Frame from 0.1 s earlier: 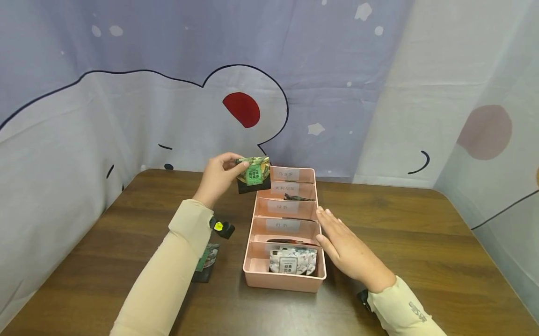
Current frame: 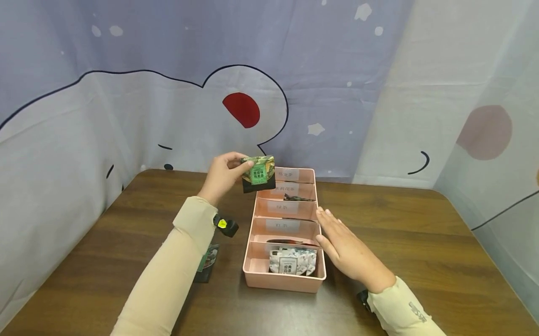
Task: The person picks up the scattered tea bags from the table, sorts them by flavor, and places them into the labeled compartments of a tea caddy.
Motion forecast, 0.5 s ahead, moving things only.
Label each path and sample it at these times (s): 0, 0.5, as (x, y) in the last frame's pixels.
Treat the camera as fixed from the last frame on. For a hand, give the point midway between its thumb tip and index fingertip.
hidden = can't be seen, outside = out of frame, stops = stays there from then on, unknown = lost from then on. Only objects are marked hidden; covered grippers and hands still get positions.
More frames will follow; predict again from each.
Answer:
green and yellow tea bag packet: (259, 174) (272, 164)
left hand: (250, 162) (265, 154)

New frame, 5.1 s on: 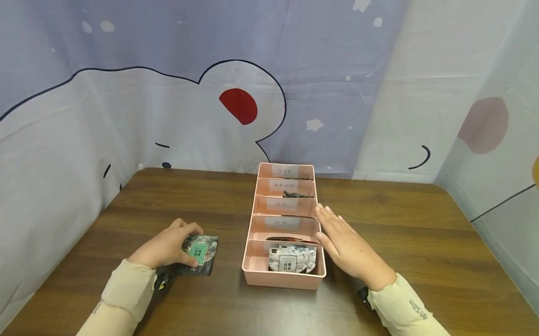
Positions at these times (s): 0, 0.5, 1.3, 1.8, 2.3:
dark tea bag packet with green label: (199, 255) (203, 241) (209, 232) (213, 223) (222, 203)
left hand: (200, 250) (203, 231) (199, 220) (201, 212) (207, 196)

